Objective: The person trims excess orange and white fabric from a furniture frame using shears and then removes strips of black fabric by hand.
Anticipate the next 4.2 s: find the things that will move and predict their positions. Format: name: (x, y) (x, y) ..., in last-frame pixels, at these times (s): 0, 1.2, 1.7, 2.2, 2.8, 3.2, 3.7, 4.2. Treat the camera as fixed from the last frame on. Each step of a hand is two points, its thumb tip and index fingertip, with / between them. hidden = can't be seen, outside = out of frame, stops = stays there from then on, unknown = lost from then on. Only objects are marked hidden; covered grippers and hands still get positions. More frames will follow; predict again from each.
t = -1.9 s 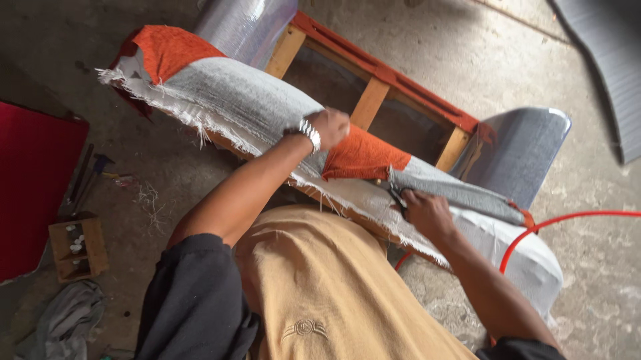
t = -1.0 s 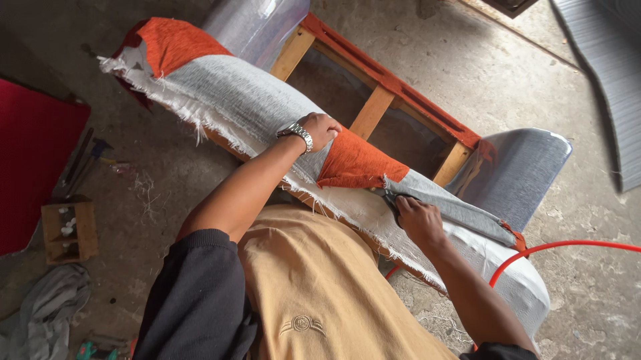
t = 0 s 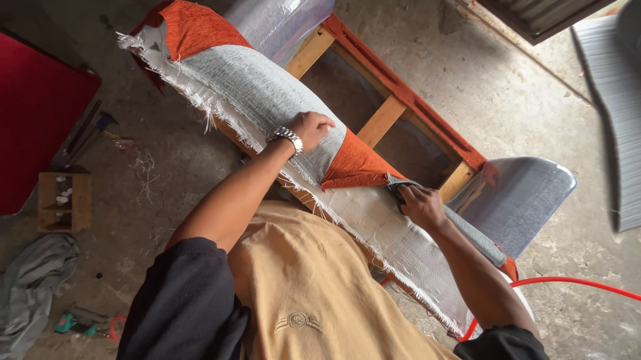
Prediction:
black-handled metal shears: (397, 190) (393, 177) (375, 178) (377, 198) (375, 199) (374, 200) (360, 187) (359, 184)
orange and grey upholstery cover: (354, 165) (353, 165) (350, 165) (358, 177) (360, 175) (362, 174) (357, 157) (368, 157)
left hand: (327, 127)/(331, 126) (315, 131)/(323, 130) (249, 128)/(249, 122) (333, 171)/(339, 163) (334, 169)/(338, 163) (329, 168)/(335, 165) (329, 185)/(332, 167) (335, 169)/(336, 168)
right hand: (405, 199)/(402, 190) (399, 186)/(394, 180) (381, 176)/(378, 175) (395, 202)/(393, 200) (380, 206)/(385, 198) (383, 207)/(388, 202) (371, 188)/(368, 183) (369, 187)/(366, 180)

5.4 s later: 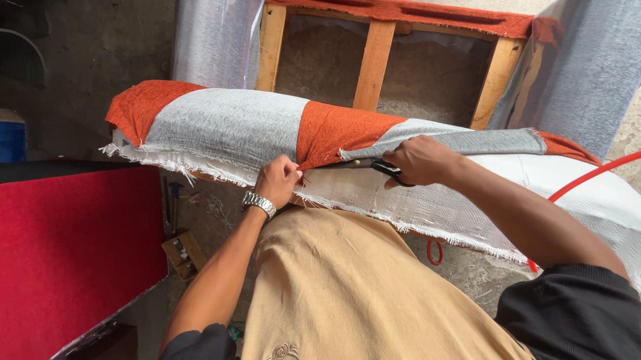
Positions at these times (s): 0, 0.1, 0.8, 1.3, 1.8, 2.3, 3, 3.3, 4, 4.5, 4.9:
black-handled metal shears: (363, 163) (357, 161) (350, 153) (340, 171) (355, 252) (286, 252) (281, 222) (277, 221) (281, 225) (267, 210) (299, 257)
orange and grey upholstery cover: (339, 131) (337, 129) (326, 125) (323, 121) (342, 148) (372, 182) (360, 186) (357, 176) (352, 180) (342, 185) (350, 181)
left hand: (299, 171)/(293, 172) (298, 171)/(293, 173) (298, 166)/(292, 168) (297, 163)/(291, 162) (312, 194)/(328, 192) (313, 205)/(313, 203) (308, 199)/(309, 198) (305, 194)/(304, 191) (301, 199)/(303, 194) (285, 199)/(290, 201) (293, 192)/(296, 192)
right hand: (384, 188)/(395, 166) (381, 181)/(391, 161) (359, 168)/(369, 150) (351, 185)/(372, 174) (360, 284)/(378, 292) (271, 275)/(263, 276) (267, 222)/(256, 221) (267, 218)/(254, 223) (278, 215)/(267, 223) (259, 205)/(246, 204) (294, 256)/(280, 260)

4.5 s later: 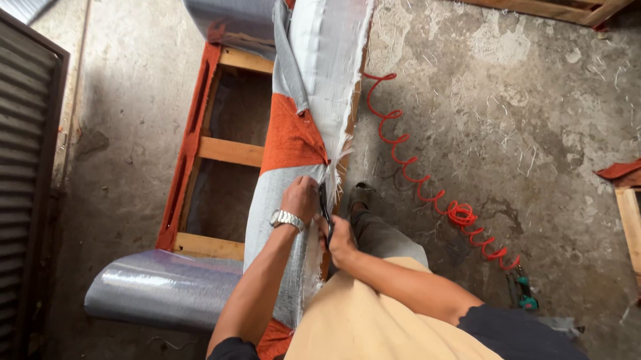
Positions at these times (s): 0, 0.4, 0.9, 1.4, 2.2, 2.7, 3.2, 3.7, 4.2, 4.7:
black-handled metal shears: (324, 207) (355, 166) (362, 189) (364, 169) (349, 167) (347, 163) (341, 164) (401, 145) (415, 202) (339, 225)
orange and grey upholstery cover: (291, 138) (291, 133) (293, 123) (285, 115) (292, 114) (281, 118) (273, 123) (269, 125) (288, 113) (233, 113)
left hand: (311, 191)/(313, 186) (308, 186)/(308, 183) (307, 164)/(309, 149) (286, 166)/(281, 164) (298, 161)/(283, 155) (292, 165)/(276, 160) (285, 165)/(267, 163) (280, 170)/(262, 167) (300, 181)/(292, 157) (289, 264)/(266, 246)
right hand: (319, 215)/(321, 228) (354, 171)/(361, 184) (371, 210)/(373, 219) (387, 178)/(384, 192) (378, 169)/(372, 185) (372, 171)/(375, 181) (363, 176)/(372, 182) (428, 171)/(402, 185) (413, 220)/(418, 225) (357, 258)/(356, 257)

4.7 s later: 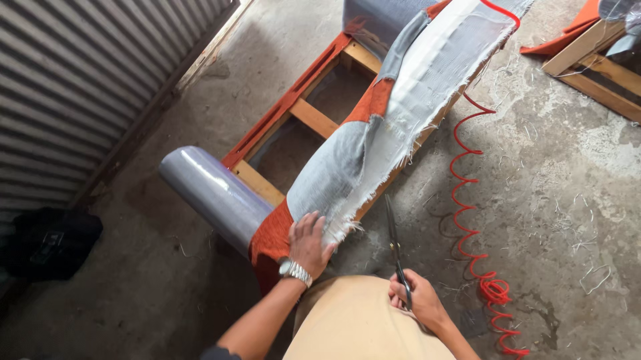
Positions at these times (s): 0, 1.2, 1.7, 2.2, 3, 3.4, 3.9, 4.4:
black-handled metal shears: (395, 247) hidden (283, 194) (323, 171) (352, 178) (333, 184) (319, 177) (309, 168)
orange and grey upholstery cover: (372, 103) (281, 213) (190, 77) (285, 59) (347, 52) (344, 35) (358, 18) outside
left hand: (334, 247)/(326, 221) (269, 236)/(266, 229) (218, 211)/(207, 203) (274, 155)/(284, 139) (338, 134)/(338, 132) (320, 140)/(324, 128) (330, 128)/(329, 130) (325, 129)/(326, 128)
right hand: (392, 284)/(391, 283) (269, 250)/(274, 254) (240, 200)/(245, 206) (328, 195)/(329, 203) (346, 185)/(339, 195) (325, 202)/(322, 213) (311, 195)/(305, 206) (293, 180)/(292, 190)

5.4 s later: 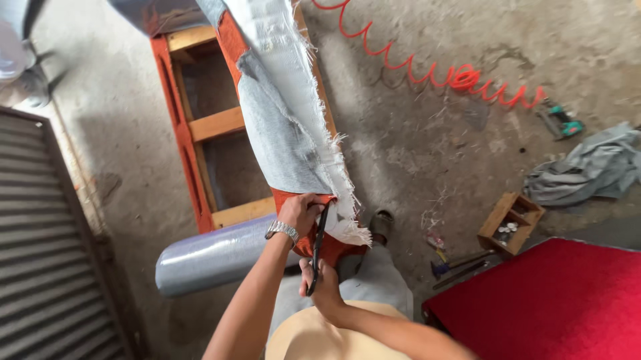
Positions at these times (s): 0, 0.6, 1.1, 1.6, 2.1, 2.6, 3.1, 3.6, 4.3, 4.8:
black-handled metal shears: (319, 240) (322, 231) (332, 235) (350, 222) (354, 197) (351, 193) (352, 195) (351, 193) (447, 161) (421, 240)
orange and grey upholstery cover: (231, 43) (176, 77) (140, 83) (152, 125) (209, 95) stops
left hand: (321, 206)/(320, 203) (320, 197)/(322, 198) (278, 215)/(284, 213) (270, 232)/(257, 231) (259, 263)/(242, 259) (272, 275)/(254, 272) (278, 280)/(260, 277) (266, 284)/(248, 280) (269, 274)/(252, 272) (266, 212)/(257, 207)
right hand: (303, 261)/(307, 273) (318, 251)/(319, 262) (336, 260)/(341, 271) (344, 252)/(366, 244) (380, 219)/(381, 206) (383, 209)/(383, 196) (391, 207)/(384, 194) (385, 192)/(386, 190) (482, 189)/(423, 189) (416, 263)/(420, 268)

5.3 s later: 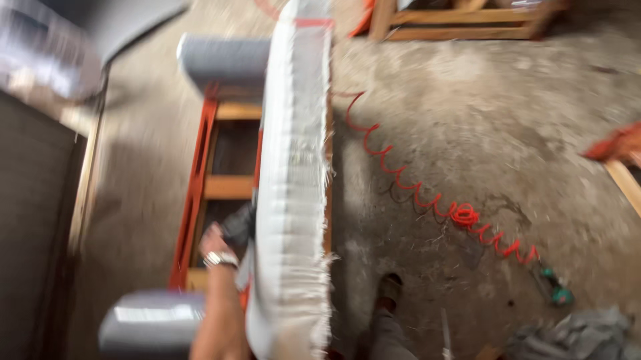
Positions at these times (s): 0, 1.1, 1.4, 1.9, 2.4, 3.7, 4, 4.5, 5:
black-handled metal shears: hidden (382, 214) (307, 143) (216, 163) (218, 116) (361, 165) (353, 202) (348, 216) (326, 219)
black fabric piece: (237, 226) (170, 215) (130, 214) (217, 221) (236, 199) (249, 201) (246, 207) (246, 214) (247, 213)
left hand: (214, 222)/(218, 222) (139, 212)/(151, 221) (96, 217)/(107, 224) (247, 207)/(256, 208) (204, 267)/(216, 254) (297, 235)/(305, 236) (293, 242)/(296, 237) stops

